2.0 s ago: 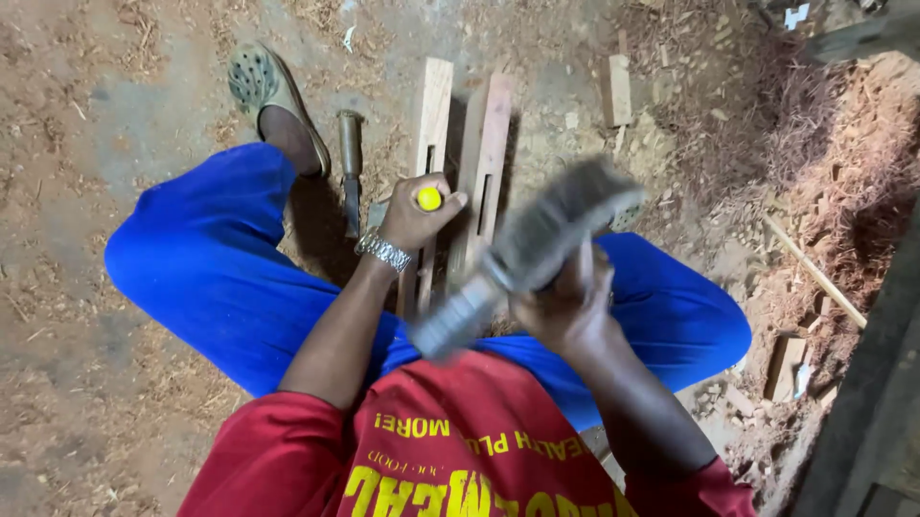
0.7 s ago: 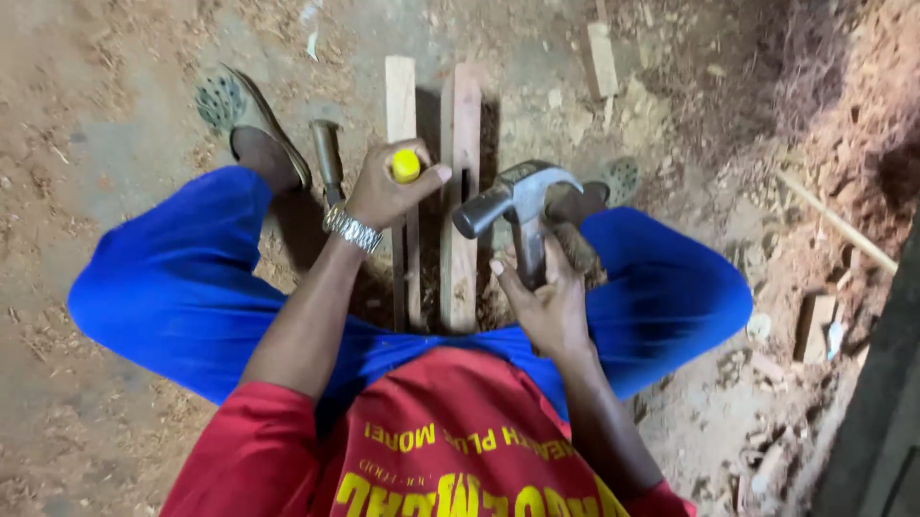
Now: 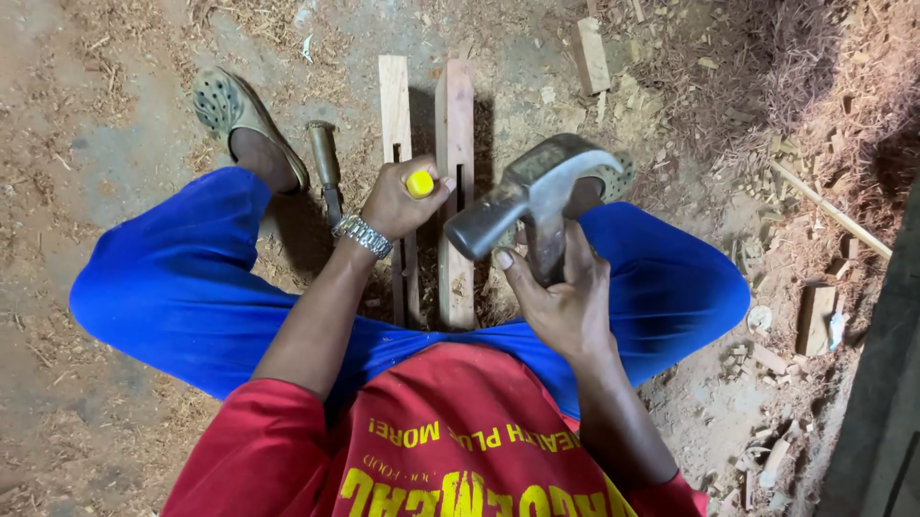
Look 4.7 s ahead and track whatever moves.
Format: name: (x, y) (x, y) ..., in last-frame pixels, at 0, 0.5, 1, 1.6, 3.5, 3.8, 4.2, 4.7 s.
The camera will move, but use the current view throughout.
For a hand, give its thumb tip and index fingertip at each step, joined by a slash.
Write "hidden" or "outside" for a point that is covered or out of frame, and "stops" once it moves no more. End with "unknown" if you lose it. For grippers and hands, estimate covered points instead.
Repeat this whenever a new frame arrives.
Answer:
steel claw hammer: (543, 218) (465, 212) (455, 226) (470, 219) hidden hidden (706, 265) (621, 253)
yellow-handled chisel: (420, 184) hidden hidden hidden (363, 180) stops
wooden-handled chisel: (328, 175) (328, 175) (328, 175) (328, 175) (306, 149) (317, 156) (275, 89) (316, 146)
left hand: (451, 184)/(432, 191) (444, 203)/(444, 191) (442, 211)/(443, 187) (431, 197)/(433, 188) (310, 151)/(279, 139) (319, 163)/(290, 150) (286, 75)/(246, 58) (331, 126)/(320, 113)
right hand: (503, 253)/(527, 235) (479, 260)/(502, 216) (478, 266)/(487, 235) (480, 261)/(487, 230) unknown

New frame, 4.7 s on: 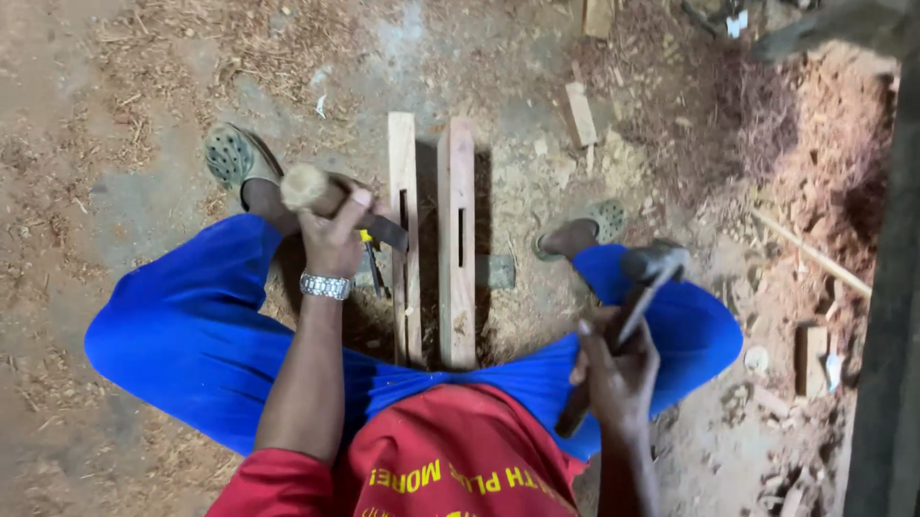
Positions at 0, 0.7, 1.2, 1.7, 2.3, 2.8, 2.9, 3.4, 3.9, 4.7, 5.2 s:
steel claw hammer: (630, 313) (617, 308) (570, 295) (497, 254) (487, 260) (495, 267) (488, 261) (489, 265) (538, 278) (535, 274) (555, 269)
wooden-handled chisel: (345, 210) (424, 224) (440, 226) hidden hidden hidden hidden hidden (407, 196) (443, 212) (449, 212)
left hand: (362, 197)/(353, 185) (462, 224)/(444, 215) (479, 230)/(459, 222) (475, 247)/(464, 213) (475, 252)/(470, 219) (481, 249)/(474, 219) (478, 254)/(474, 219) (473, 252)/(468, 221) (447, 202)/(427, 193) (477, 227)/(461, 202) (479, 227)/(458, 188)
right hand: (590, 326)/(601, 319) (573, 336)/(589, 325) (542, 327)/(568, 307) (508, 290)/(526, 266) (514, 300)/(525, 274) (511, 299)/(524, 269) (514, 307)/(525, 274) (516, 311)/(528, 266) (523, 307)/(556, 274) (518, 292)/(545, 269) (521, 279)/(556, 264)

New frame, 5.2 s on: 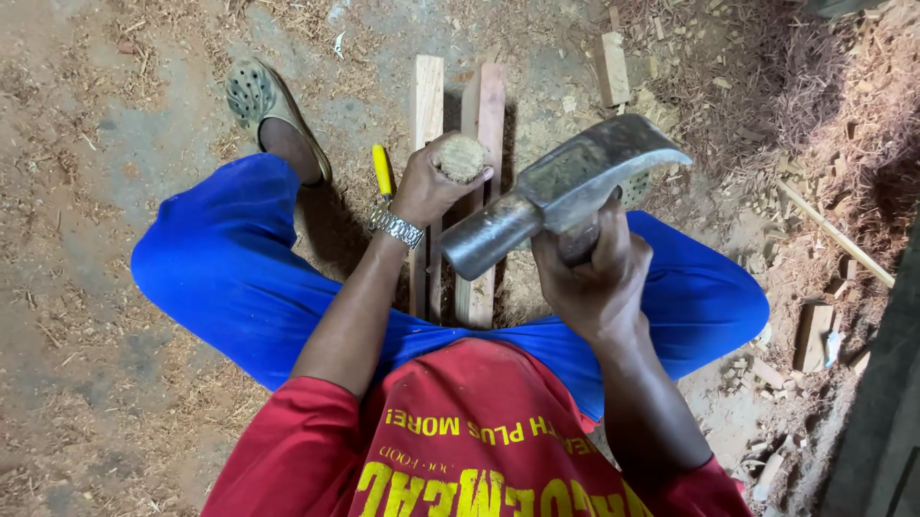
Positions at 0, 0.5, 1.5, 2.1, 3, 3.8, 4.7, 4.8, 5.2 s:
steel claw hammer: (571, 215) (541, 176) (491, 198) (500, 202) (531, 209) (505, 194) (470, 180) (471, 171) (474, 185)
wooden-handled chisel: (459, 161) hidden hidden (442, 145) (419, 137) (425, 139) hidden hidden hidden
left hand: (489, 179)/(468, 137) (476, 175)/(469, 146) (481, 193)/(476, 155) (467, 158)/(465, 133) (457, 147)/(419, 118) (462, 159)/(441, 124) (460, 170)/(443, 127) (463, 167)/(450, 129) (467, 175)/(454, 132)
right hand: (534, 225)/(572, 210) (519, 227)/(552, 204) (512, 240)/(525, 211) (508, 246)/(526, 203) (507, 252)/(535, 219) (487, 237)/(517, 197) (494, 221)/(504, 195) (494, 220)/(507, 197) (497, 224)/(513, 198)

